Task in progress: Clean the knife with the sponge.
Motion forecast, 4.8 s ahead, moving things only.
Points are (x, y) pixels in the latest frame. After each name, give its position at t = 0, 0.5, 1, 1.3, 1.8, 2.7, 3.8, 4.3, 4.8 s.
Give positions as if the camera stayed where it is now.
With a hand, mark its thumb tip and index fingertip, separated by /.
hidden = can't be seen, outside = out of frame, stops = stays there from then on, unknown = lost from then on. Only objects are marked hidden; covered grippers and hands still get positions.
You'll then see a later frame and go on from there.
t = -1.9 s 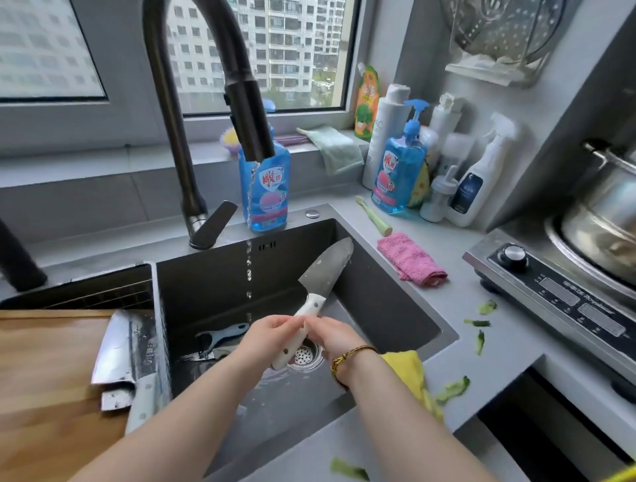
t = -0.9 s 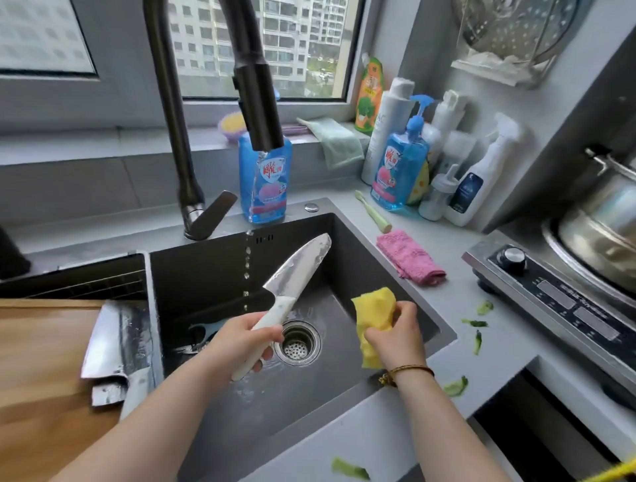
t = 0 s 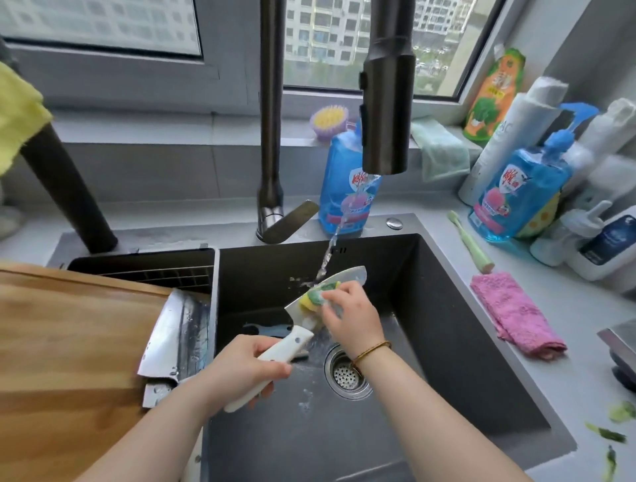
large white-handled knife: (304, 325) (306, 324) (306, 326) (310, 328) (297, 327) (307, 324) (297, 304) (296, 314) (304, 324)
yellow and green sponge: (318, 297) (338, 280) (315, 301) (338, 287) (366, 309) (336, 286) (357, 263) (310, 298) (335, 318)
left hand: (296, 367)/(300, 352) (296, 371)/(299, 360) (293, 373)/(298, 367) (303, 380)/(298, 367) (285, 374)/(286, 356) (285, 333)/(305, 360) (285, 321)/(286, 324) (291, 328)/(288, 305) (291, 343)/(284, 318)
right hand: (323, 297)/(321, 284) (344, 273)/(346, 269) (317, 297)/(318, 292) (342, 280)/(343, 278) (372, 291)/(369, 288) (345, 275)/(345, 268) (360, 259)/(362, 251) (314, 293)/(313, 285) (334, 306)/(332, 300)

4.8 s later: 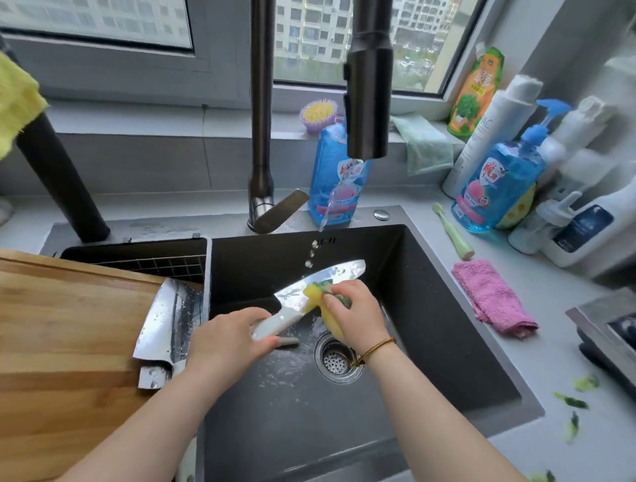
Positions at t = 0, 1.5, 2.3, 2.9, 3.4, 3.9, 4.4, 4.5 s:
large white-handled knife: (294, 307) (286, 296) (276, 294) (304, 299) (341, 299) (327, 295) (326, 294) (321, 294)
yellow and green sponge: (324, 301) (477, 427) stops
left hand: (282, 324)/(275, 302) (274, 317)/(269, 305) (267, 311)/(258, 295) (289, 334)/(279, 327) (310, 314)/(321, 284) (281, 303)/(285, 254) (279, 315)/(279, 261) (293, 344)/(303, 293)
right hand: (323, 290)/(321, 284) (315, 306)/(302, 262) (295, 335)/(288, 287) (277, 309)/(271, 323) (334, 314)/(352, 315) (336, 303)/(344, 289) (334, 301)/(343, 295) (328, 301)/(337, 294)

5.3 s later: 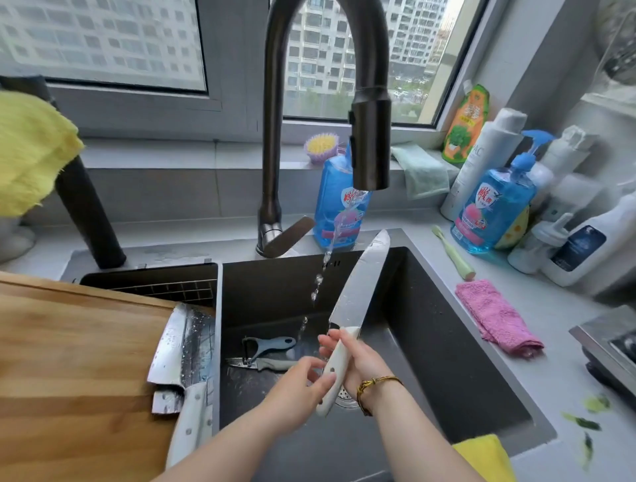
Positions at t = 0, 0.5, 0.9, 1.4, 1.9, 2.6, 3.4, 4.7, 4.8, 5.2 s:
large white-handled knife: (349, 320) (312, 306) (307, 307) (274, 326) (150, 371) (173, 378) (169, 385) stops
small white paring knife: (260, 364) (260, 364) (260, 364) (260, 364) (260, 364) (260, 364) (255, 353) (326, 357) (352, 357) (417, 400)
left hand: (335, 368)/(330, 363) (287, 345)/(282, 335) (277, 340)/(272, 330) (251, 356)/(248, 357) (122, 427)/(121, 412) (159, 430)/(147, 415) (236, 342)/(213, 301) (241, 347)/(219, 307) (256, 350)/(238, 311) (371, 397)/(393, 433)
right hand: (331, 330)/(324, 335) (306, 289)/(303, 296) (320, 283)/(311, 293) (307, 304)/(287, 318) (206, 420)/(199, 383) (203, 422)/(205, 391) (282, 369)/(279, 356) (340, 374)/(340, 368) (350, 384)/(350, 385) (377, 400)/(362, 397)

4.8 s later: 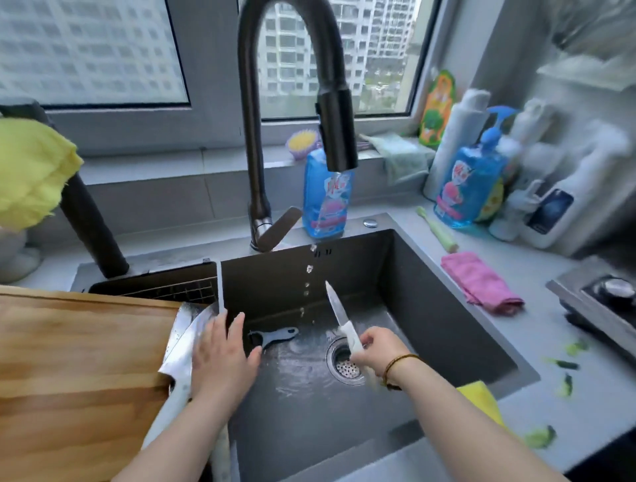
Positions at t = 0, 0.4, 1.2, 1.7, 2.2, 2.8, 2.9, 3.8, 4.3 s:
yellow and green sponge: (483, 403) (483, 403) (468, 419) (427, 363) (339, 291) (333, 298) (343, 293) (351, 295) (374, 306)
small white paring knife: (347, 326) (390, 338) (391, 341) (347, 328) (317, 313) (315, 308) (319, 311) (316, 316) (324, 322)
left hand: (260, 332)/(239, 299) (366, 358)/(388, 386) (379, 366)/(388, 375) (331, 354)/(339, 360) (311, 324)/(322, 320) (302, 330)/(313, 324) (303, 335)/(314, 327) (293, 332)/(291, 311) (299, 342)/(295, 321)
right hand: (350, 354)/(350, 355) (372, 360)/(359, 359) (471, 413)/(496, 390) (429, 336)/(442, 335) (323, 306)/(327, 293) (329, 292)/(328, 289) (339, 277)/(338, 274) (349, 281)/(349, 277) (375, 289)/(375, 285)

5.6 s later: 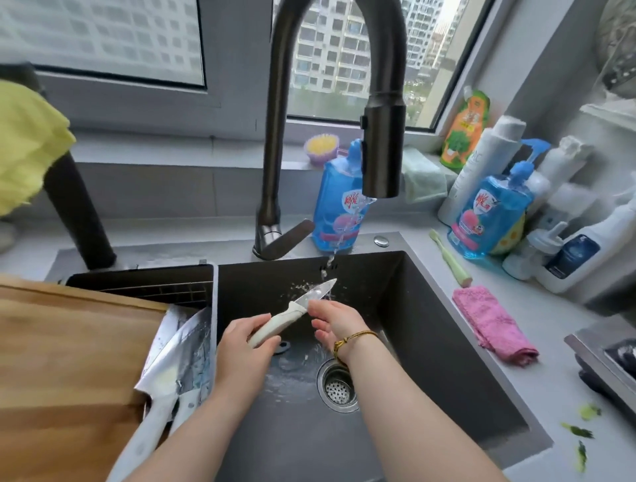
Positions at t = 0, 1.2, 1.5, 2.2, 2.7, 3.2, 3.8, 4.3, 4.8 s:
small white paring knife: (296, 309) (290, 313) (294, 307) (325, 318) (319, 321) (294, 311) (201, 303) (172, 348) (188, 355)
left hand: (273, 331)/(266, 308) (270, 333)/(289, 343) (290, 327)/(310, 333) (314, 282)/(320, 293) (315, 288)/(318, 307) (302, 351)/(294, 329) (182, 380)/(180, 383) (130, 377)/(121, 379) (177, 367)/(163, 355)
right hand: (305, 301)/(303, 304) (311, 299)/(309, 310) (292, 314)/(284, 326) (334, 325)/(326, 334) (329, 332)/(320, 342) (298, 325)/(293, 326) (185, 333)/(170, 339) (239, 352)/(230, 347) (261, 370)/(258, 365)

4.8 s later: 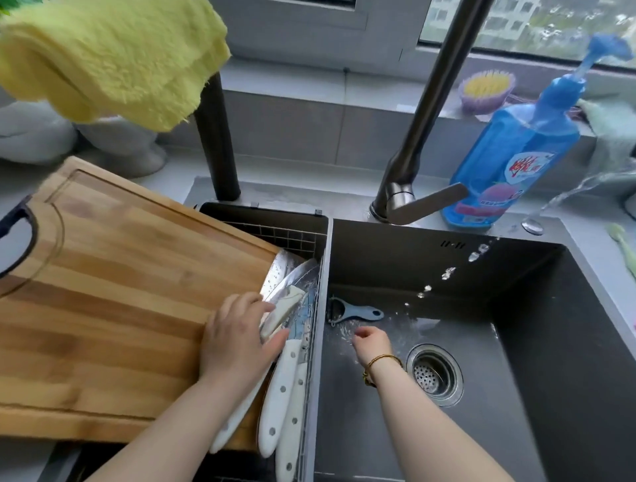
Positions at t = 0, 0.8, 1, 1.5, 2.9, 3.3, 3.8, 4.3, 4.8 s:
yellow and green sponge: outside outside outside outside (436, 323) (448, 329) (461, 331) (447, 302) (463, 287)
light blue peeler: (353, 312) (348, 335) (356, 336) (445, 365) (461, 329) (466, 350) (464, 363) (450, 328) (460, 314)
left hand: (287, 317)/(275, 301) (330, 308)/(317, 294) (324, 332)/(315, 313) (403, 359)/(397, 337) (418, 323)/(439, 342) (429, 338)/(448, 353) (438, 353)/(441, 332) (433, 327)/(436, 305) (432, 312)/(434, 297)
right hand: (356, 337)/(352, 329) (365, 332)/(362, 325) (362, 344)/(366, 335) (425, 364)/(414, 339) (440, 325)/(431, 313) (455, 331)/(446, 321) (461, 337)/(457, 317) (449, 306)/(447, 301) (469, 286)/(464, 286)

